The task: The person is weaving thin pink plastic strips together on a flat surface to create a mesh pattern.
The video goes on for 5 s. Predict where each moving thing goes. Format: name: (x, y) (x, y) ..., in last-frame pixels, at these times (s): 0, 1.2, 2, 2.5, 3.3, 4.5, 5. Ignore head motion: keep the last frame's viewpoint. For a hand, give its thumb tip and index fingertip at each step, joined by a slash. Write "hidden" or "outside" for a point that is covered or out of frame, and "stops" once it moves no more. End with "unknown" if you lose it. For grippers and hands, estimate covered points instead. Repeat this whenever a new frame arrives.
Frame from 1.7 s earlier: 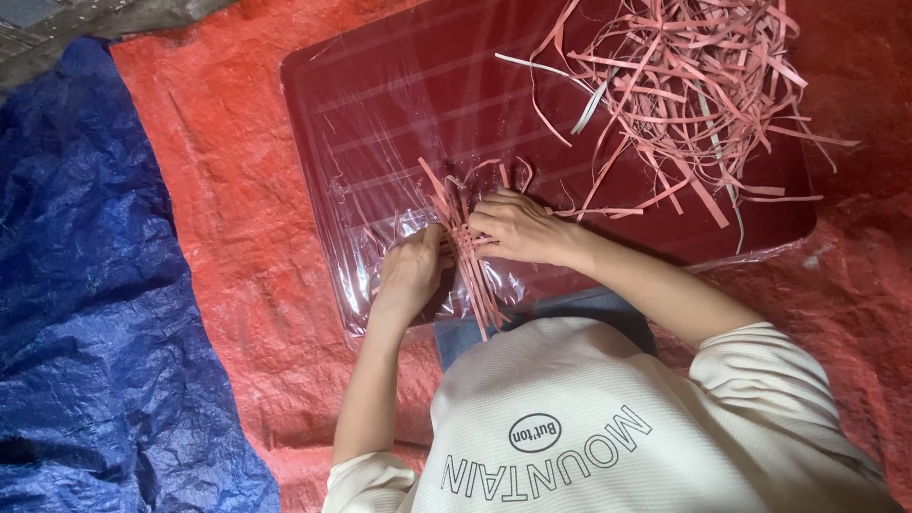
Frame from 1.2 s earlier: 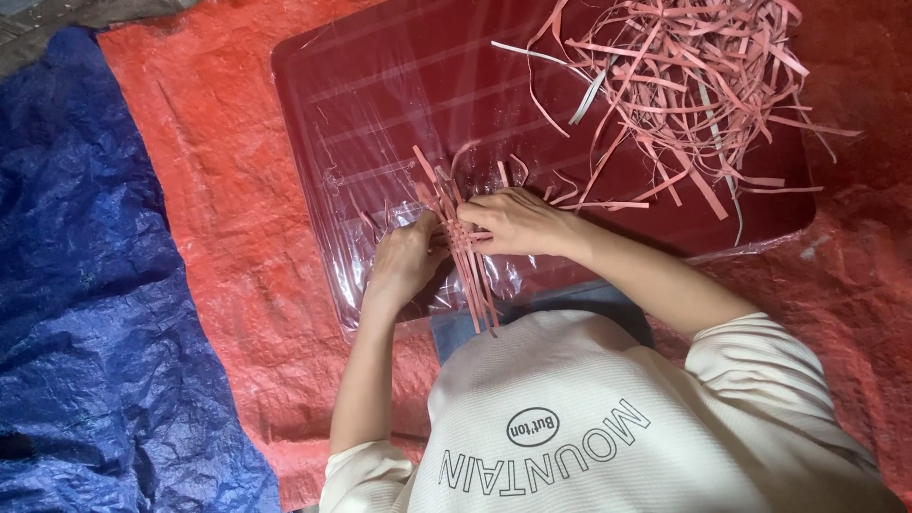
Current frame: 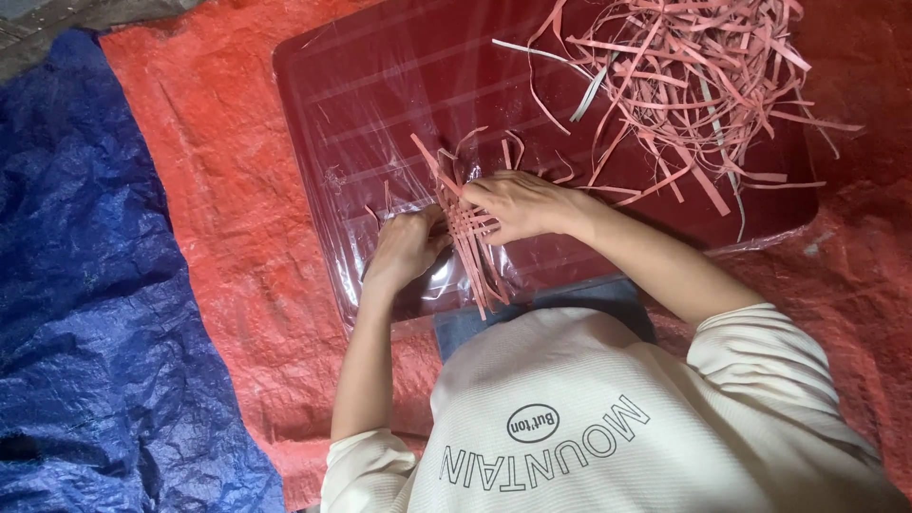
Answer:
woven pink strip mesh: (462, 222) (454, 215) (443, 202) (452, 207) (453, 214) stops
left hand: (444, 248)/(439, 236) (433, 233)/(431, 196) (431, 222)/(448, 237) (450, 223)/(454, 222) (456, 217)/(464, 228) (430, 207)/(436, 206) (424, 209)/(428, 203)
right hand: (486, 237)/(470, 210) (480, 224)/(467, 213) (469, 221)/(455, 206) (476, 201)/(435, 174) (466, 203)/(429, 197) (458, 194)/(432, 193) (454, 194)/(424, 192)

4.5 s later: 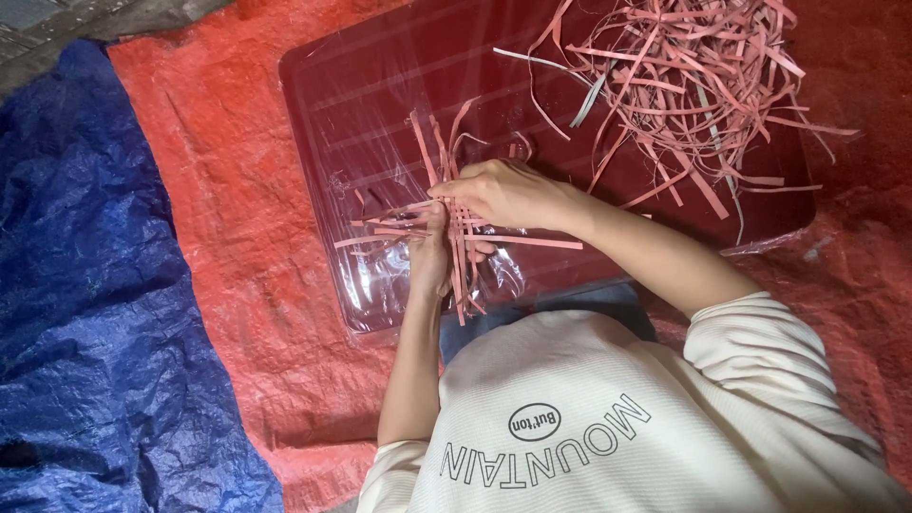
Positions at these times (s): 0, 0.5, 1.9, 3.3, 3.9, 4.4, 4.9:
left hand: (433, 210)/(438, 209) (427, 212)/(431, 206) (435, 239)/(435, 242) (453, 226)/(453, 219) (455, 228)/(453, 224) (454, 223)/(454, 221) (450, 219)/(450, 218)
right hand: (461, 197)/(435, 196) (457, 197)/(428, 195) (474, 187)/(445, 183) (490, 214)/(486, 203) (482, 213)/(486, 212) (473, 217)/(483, 212) (476, 217)/(472, 205)

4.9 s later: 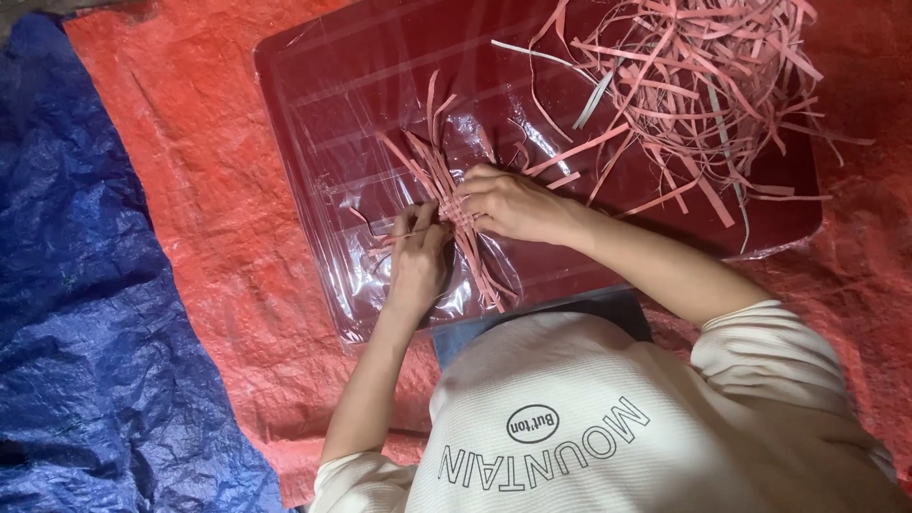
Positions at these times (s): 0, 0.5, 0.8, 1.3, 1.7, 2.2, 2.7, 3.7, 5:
left hand: (448, 229)/(448, 229) (451, 229)/(453, 224) (449, 234)/(448, 205) (452, 238)/(455, 215) (457, 238)/(459, 211) (477, 232)/(468, 206) (475, 234)/(467, 207) (472, 234)/(466, 209) (475, 234)/(470, 216)
right hand: (475, 227)/(471, 215) (476, 228)/(461, 207) (478, 227)/(463, 205) (478, 231)/(459, 204) (478, 228)/(454, 198) (487, 220)/(456, 196) (492, 234)/(483, 225) (495, 192)/(483, 177) (518, 213)/(526, 178)

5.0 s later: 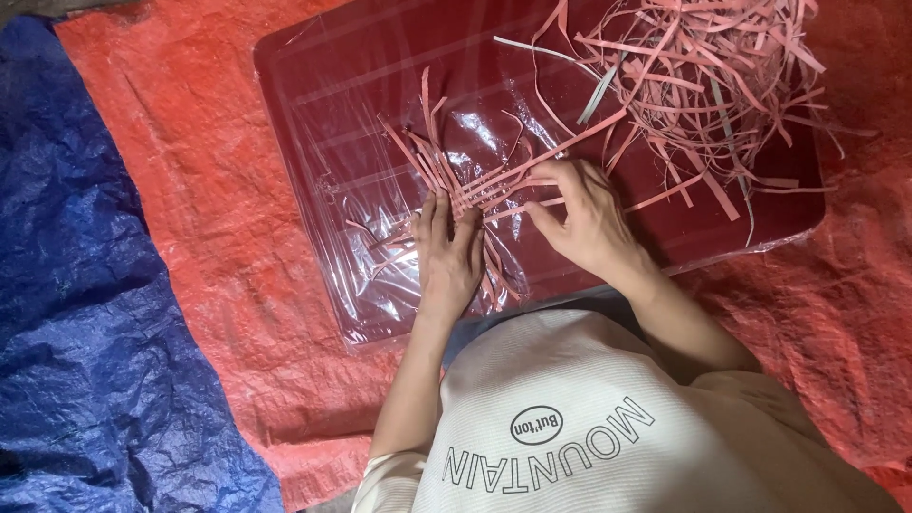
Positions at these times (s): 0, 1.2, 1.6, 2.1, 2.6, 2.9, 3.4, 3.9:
right hand: (526, 203)/(534, 168) (523, 221)/(526, 181) (508, 222)/(504, 194) (497, 218)/(485, 210) (500, 210)/(464, 206) (483, 223)/(452, 231) (498, 214)/(477, 214) (487, 206)/(470, 193)

